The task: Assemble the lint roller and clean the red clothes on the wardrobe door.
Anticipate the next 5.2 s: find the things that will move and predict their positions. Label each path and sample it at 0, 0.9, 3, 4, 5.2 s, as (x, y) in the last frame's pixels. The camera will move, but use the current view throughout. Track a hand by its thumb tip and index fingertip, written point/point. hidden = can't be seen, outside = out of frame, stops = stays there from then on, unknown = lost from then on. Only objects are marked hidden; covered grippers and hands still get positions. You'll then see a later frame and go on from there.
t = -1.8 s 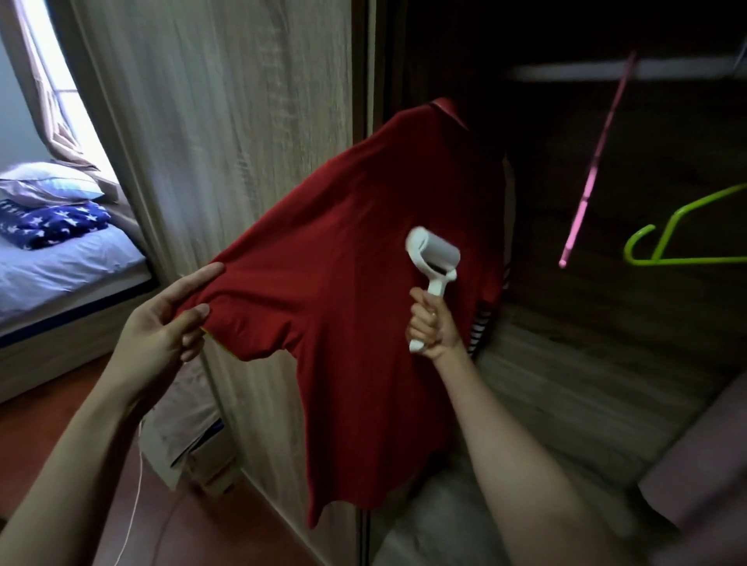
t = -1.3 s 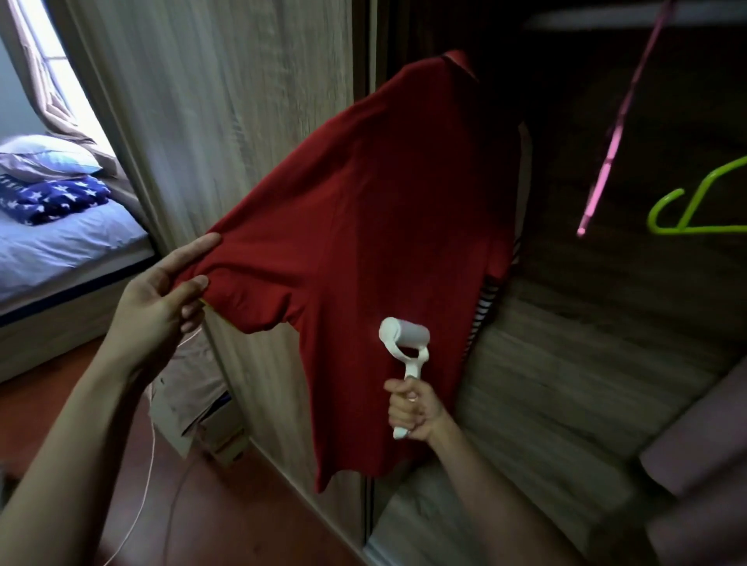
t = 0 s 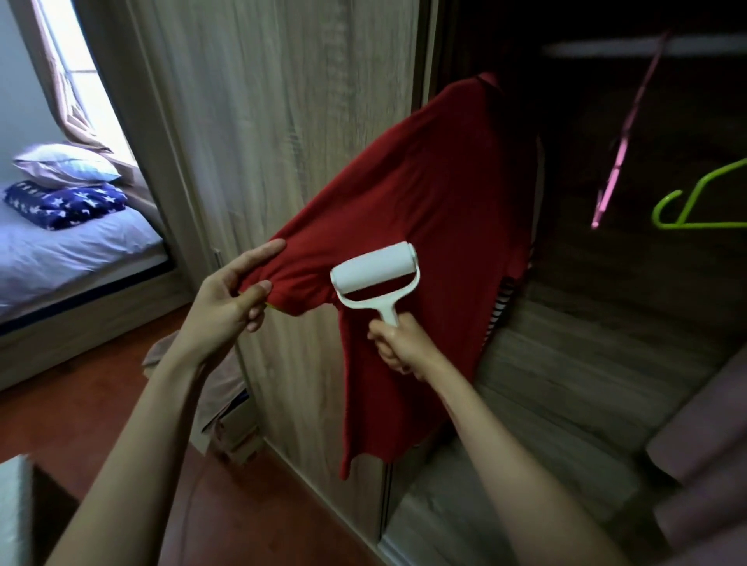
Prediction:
white lint roller: (378, 286) (495, 128) (431, 212) (375, 237) (494, 370)
red polo shirt: (426, 251) (407, 277) (430, 244) (430, 252) (459, 253)
left hand: (270, 286)/(283, 242) (269, 274)/(285, 233) (270, 290)/(286, 246) (264, 283)/(282, 241) (390, 374)/(393, 336)
right hand: (369, 330)/(370, 339) (455, 162)/(478, 176) (401, 271)/(425, 275) (373, 285)/(388, 298) (471, 408)/(498, 421)

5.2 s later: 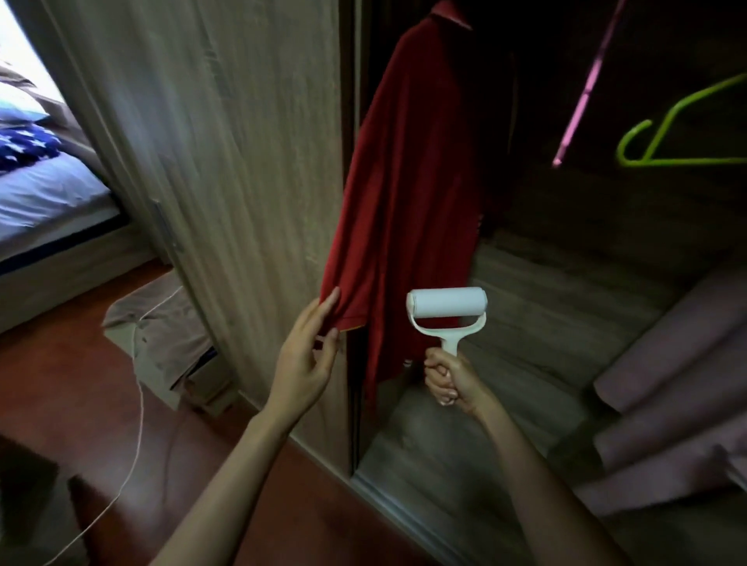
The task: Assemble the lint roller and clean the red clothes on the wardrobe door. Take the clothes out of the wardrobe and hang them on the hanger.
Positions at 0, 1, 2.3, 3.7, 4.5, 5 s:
red polo shirt: (414, 198) hidden hidden outside stops
left hand: (335, 331)/(337, 292) outside unknown

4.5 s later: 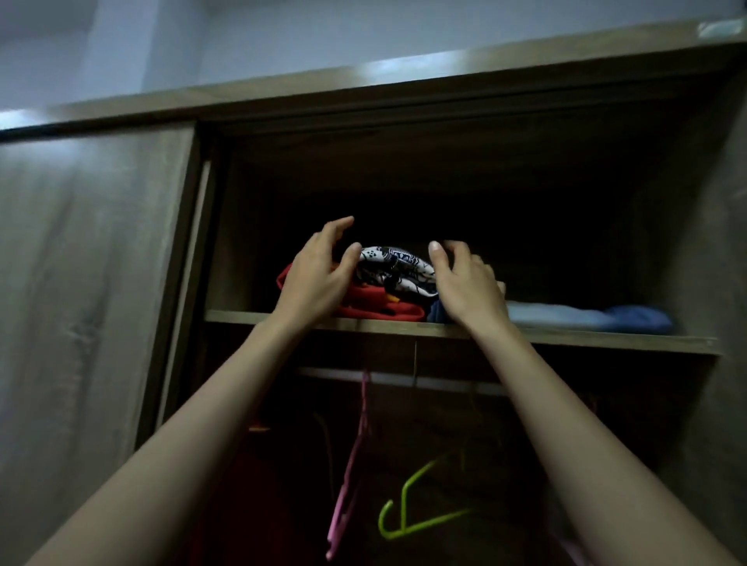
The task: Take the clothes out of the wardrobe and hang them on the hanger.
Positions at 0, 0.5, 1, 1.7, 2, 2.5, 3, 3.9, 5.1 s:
black and white patterned garment: (394, 271) (385, 272) (369, 247) (371, 312) (447, 279) (539, 256) (539, 290) (515, 292) (515, 292)
left hand: (358, 247)/(352, 222) (373, 253)/(369, 246) (347, 250)/(352, 212) (373, 307)/(341, 229) (443, 287)/(424, 195) (517, 257)/(506, 213) (528, 291)/(525, 257) (320, 263)/(319, 251) (285, 232)/(314, 241)
right hand: (437, 247)/(447, 243) (412, 255)/(415, 261) (402, 257)/(404, 224) (407, 291)/(419, 268) (486, 265)/(503, 221) (574, 259)/(591, 235) (567, 293)/(573, 266) (357, 279)/(375, 257) (354, 298)/(360, 263)

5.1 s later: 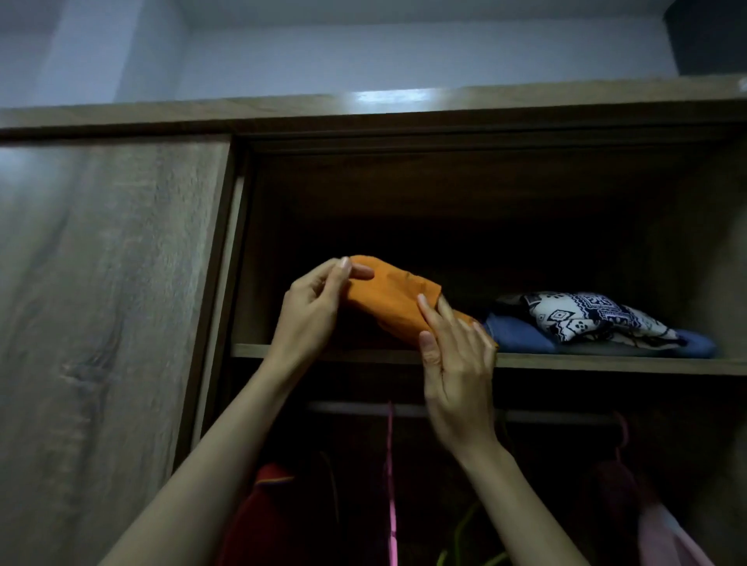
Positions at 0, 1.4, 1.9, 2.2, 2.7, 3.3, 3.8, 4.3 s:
orange T-shirt: (399, 300) (399, 425) outside outside outside outside outside outside
left hand: (345, 259)/(373, 270) (362, 425)/(343, 353) outside outside outside outside outside outside
right hand: (427, 332)/(422, 293) (446, 419)/(465, 396) outside outside outside outside outside outside

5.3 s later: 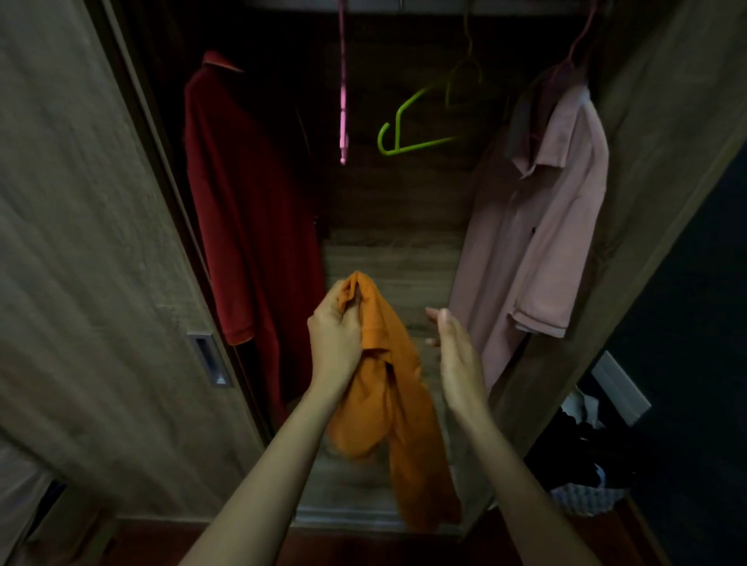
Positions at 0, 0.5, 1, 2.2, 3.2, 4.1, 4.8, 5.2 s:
orange T-shirt: (385, 391) (385, 400) (369, 387) (390, 404) (322, 348) (269, 301) (314, 322) (361, 318)
bright pink plastic hanger: (343, 99) (343, 99) (343, 99) (343, 99) (343, 99) (329, 126) (405, 279) (415, 252)
left hand: (353, 298)/(366, 310) (364, 291)/(375, 311) (363, 299)/(364, 324) (368, 294)/(376, 299) (300, 272)/(300, 195) (236, 190)/(232, 121) (311, 237)/(327, 194) (350, 221)/(369, 195)
right hand: (470, 308)/(485, 338) (400, 342)/(404, 318) (421, 293)/(415, 303) (427, 300)/(423, 313) (375, 144)/(359, 127) (345, 138)/(342, 124) (462, 315)/(447, 294) (486, 291)/(463, 270)

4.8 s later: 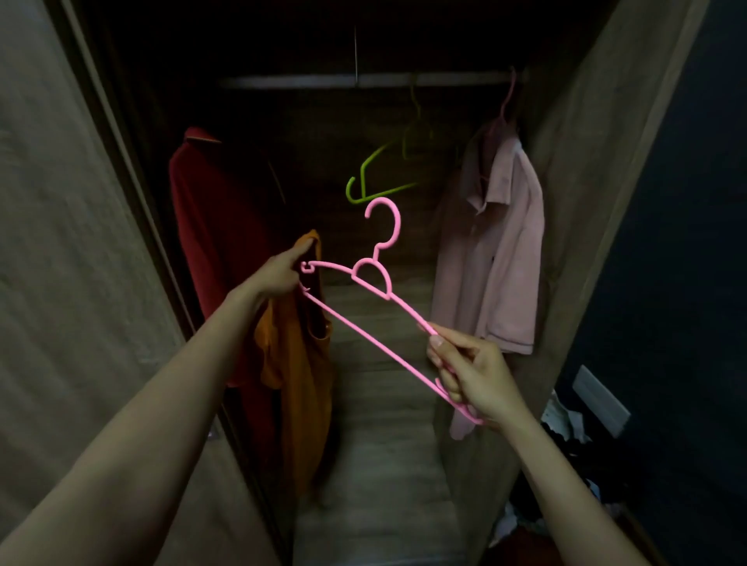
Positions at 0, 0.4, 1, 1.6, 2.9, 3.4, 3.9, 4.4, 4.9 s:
orange T-shirt: (299, 362) (343, 353) (317, 377) (275, 387) (343, 391) (354, 375) (369, 381) (394, 386) (311, 331)
bright pink plastic hanger: (379, 313) (385, 288) (379, 243) (346, 233) (312, 254) (360, 247) (368, 258) (381, 247) (301, 215)
left hand: (291, 281)/(304, 241) (326, 265)/(342, 241) (344, 225)/(330, 229) (311, 214)/(300, 225) (284, 252)/(277, 261) (285, 244)/(286, 240) (298, 262)/(302, 261) (269, 248)/(262, 219) (141, 208)/(71, 161)
right hand: (433, 340)/(419, 323) (450, 316)/(430, 300) (338, 345)/(343, 306) (307, 320)/(313, 291) (439, 262)/(430, 262) (450, 247)/(437, 261) (461, 253)/(447, 271) (458, 274)/(448, 282) (336, 253)/(326, 254)

